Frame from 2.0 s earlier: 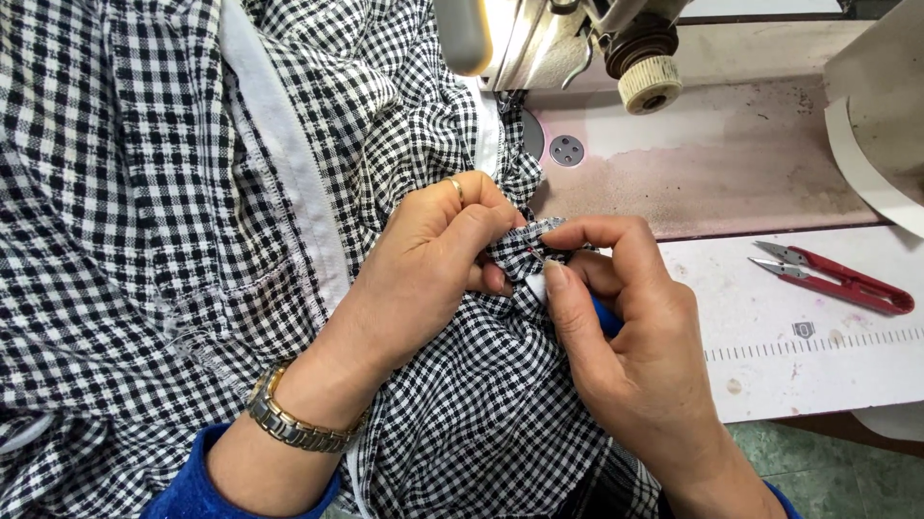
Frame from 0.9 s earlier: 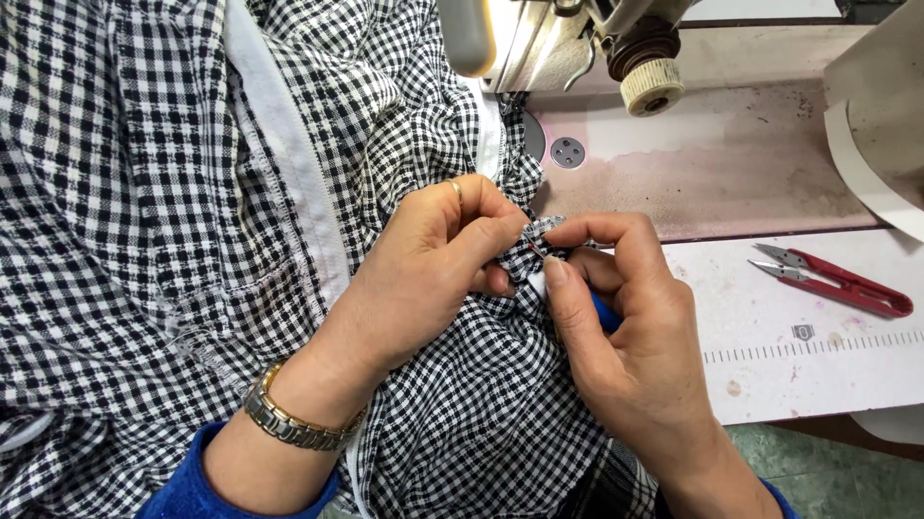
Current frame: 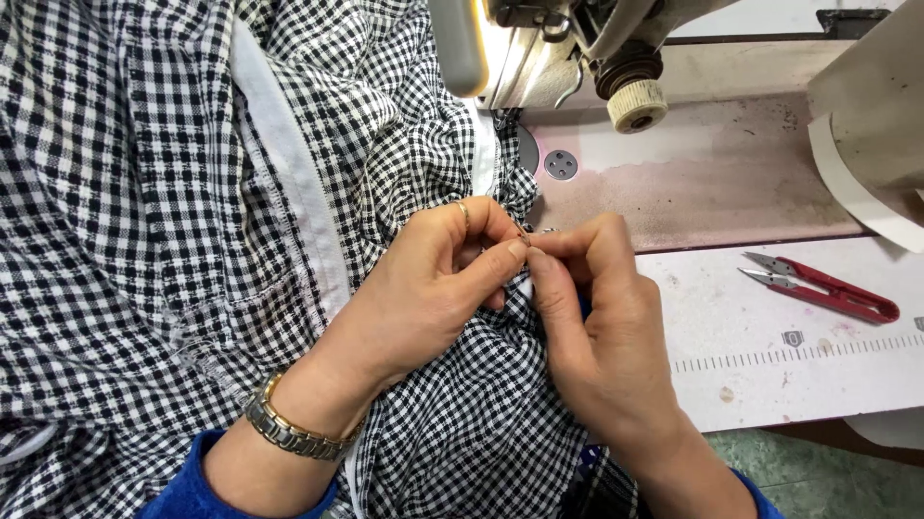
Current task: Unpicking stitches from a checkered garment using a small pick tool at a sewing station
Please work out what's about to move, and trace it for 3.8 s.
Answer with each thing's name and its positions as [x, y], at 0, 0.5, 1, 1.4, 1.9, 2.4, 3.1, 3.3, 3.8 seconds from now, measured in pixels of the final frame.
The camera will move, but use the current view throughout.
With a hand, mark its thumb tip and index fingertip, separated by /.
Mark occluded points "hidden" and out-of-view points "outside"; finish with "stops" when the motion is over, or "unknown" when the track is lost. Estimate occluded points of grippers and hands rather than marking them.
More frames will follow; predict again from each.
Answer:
black and white checkered garment: [293, 271] [292, 271] [293, 272] [295, 270] [296, 266] [293, 271] [297, 272] [300, 274] [285, 231]
blue-handled seam ripper: [583, 304] [615, 251] [630, 264] [678, 202] [763, 159] [627, 260] [700, 192] [705, 223] [637, 276]
left hand: [526, 243]/[522, 264] [522, 238]/[522, 256] [539, 263]/[533, 253] [544, 266]/[533, 256] [534, 255]/[522, 250] [542, 260]/[533, 247] [541, 266]/[528, 239] [549, 270]/[531, 234] [517, 234]/[521, 228]
right hand: [538, 262]/[541, 261] [536, 266]/[534, 201] [573, 253]/[590, 255] [634, 205]/[651, 205] [718, 167]/[739, 160] [548, 271]/[537, 232] [611, 171]/[620, 179] [645, 193]/[607, 181] [568, 274]/[594, 275]

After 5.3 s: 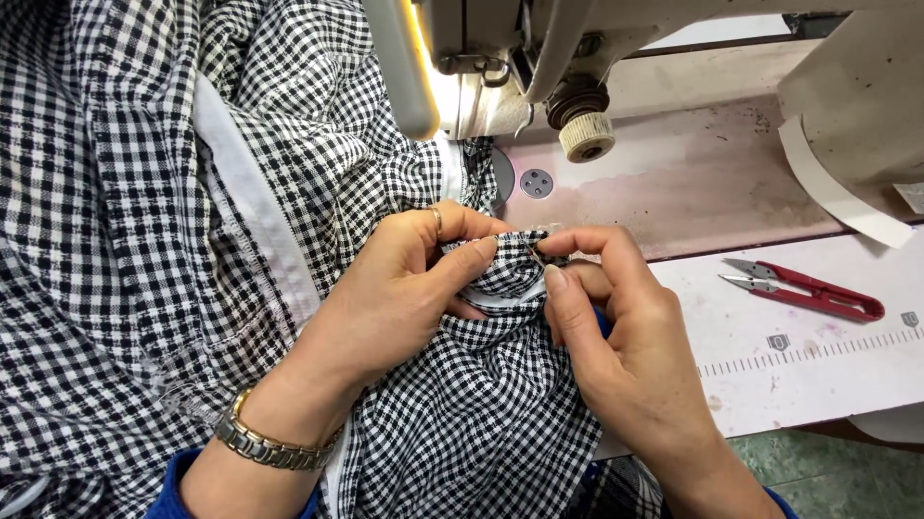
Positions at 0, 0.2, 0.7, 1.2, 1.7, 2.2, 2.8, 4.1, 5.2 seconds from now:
blue-handled seam ripper: [599, 317] [597, 317] [592, 316] [594, 320] [587, 314] [588, 333] [584, 327] stops
left hand: [498, 242]/[521, 245] [498, 242]/[520, 245] [501, 242]/[524, 245] [497, 244]/[521, 248] [518, 258]/[518, 250] [499, 247]/[511, 249] [490, 243]/[509, 255] [489, 249]/[509, 255] [495, 242]/[507, 256]
right hand: [550, 277]/[544, 256] [548, 276]/[542, 255] [544, 272]/[552, 248] [544, 274]/[531, 241] [540, 266]/[529, 245] [536, 285]/[517, 264] [533, 279]/[528, 257] stops

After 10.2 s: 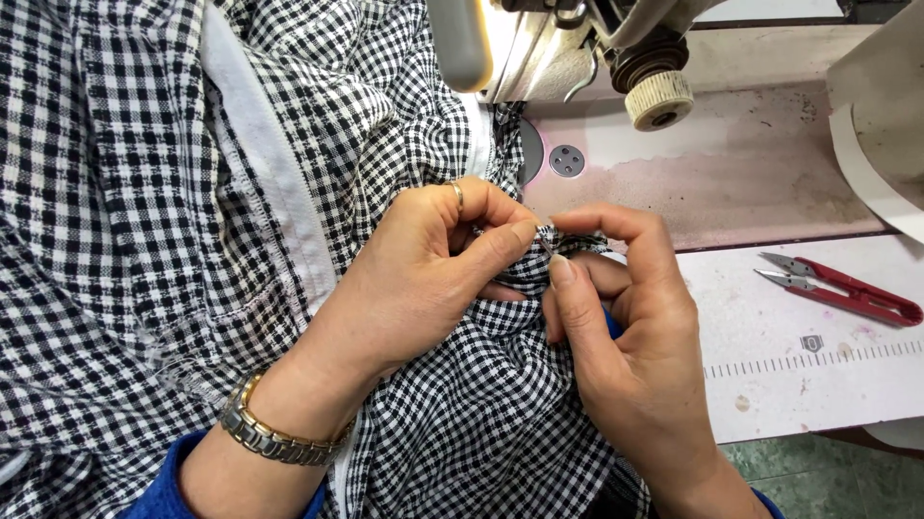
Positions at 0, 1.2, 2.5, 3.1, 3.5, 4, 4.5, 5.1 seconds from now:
black and white checkered garment: [283, 257] [290, 262] [296, 258] [297, 255] [300, 252] [302, 252] [297, 253] [288, 252]
blue-handled seam ripper: [609, 323] [680, 228] [744, 199] [658, 250] [701, 241] [735, 176] outside [667, 326]
left hand: [537, 225]/[540, 247] [554, 253]/[548, 242] [557, 251]/[553, 246] [561, 250]/[557, 240] [558, 248]/[545, 237] [556, 250]/[549, 244] [551, 244]/[552, 249] [541, 233]/[546, 249]
right hand: [560, 267]/[562, 227] [600, 230]/[617, 238] [684, 204]/[705, 217] [589, 260]/[584, 239] [615, 247]/[640, 248] [670, 164]/[692, 168] [874, 173]/[901, 93] [604, 280]/[581, 251]

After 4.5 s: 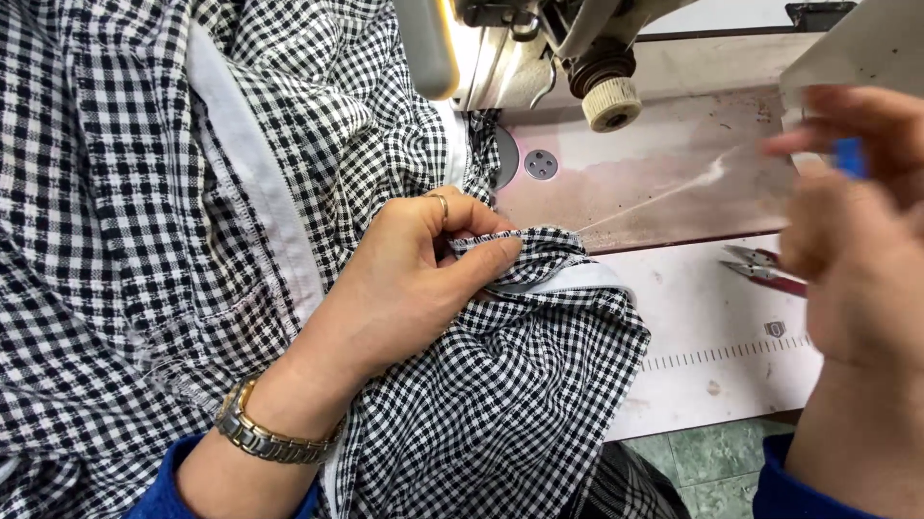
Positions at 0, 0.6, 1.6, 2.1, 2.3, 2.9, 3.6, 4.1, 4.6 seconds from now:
blue-handled seam ripper: [849, 157] [618, 319] [587, 317] stops
left hand: [513, 246]/[516, 251] [504, 237]/[510, 251] [492, 229]/[504, 250] [502, 235]/[507, 255] [500, 232]/[512, 254] stops
right hand: [800, 174]/[818, 102] [561, 277]/[540, 252] [530, 281]/[525, 239] [530, 278]/[522, 243] [534, 277]/[525, 243] [532, 279]/[523, 246] stops

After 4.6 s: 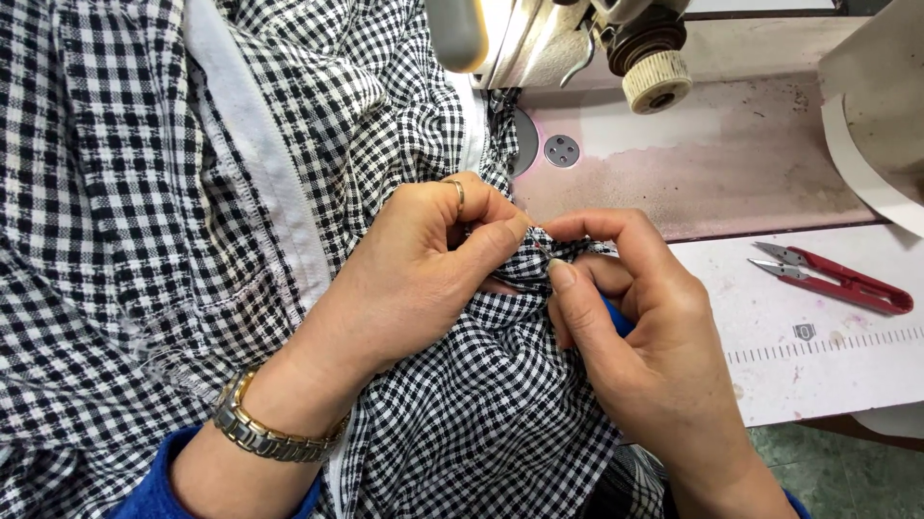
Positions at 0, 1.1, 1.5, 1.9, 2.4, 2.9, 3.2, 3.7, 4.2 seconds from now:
blue-handled seam ripper: [615, 314] [635, 265] [595, 233] [641, 321] [634, 318] [630, 316] [625, 316] [629, 318] [635, 320]
left hand: [526, 217]/[533, 250] [522, 224]/[534, 252] [533, 240]/[537, 243] [531, 232]/[538, 246] stops
right hand: [553, 271]/[544, 241] [585, 240]/[586, 225] [603, 255]/[575, 240] [582, 268]/[566, 245] [572, 272]/[565, 243] [568, 272]/[563, 242] stops

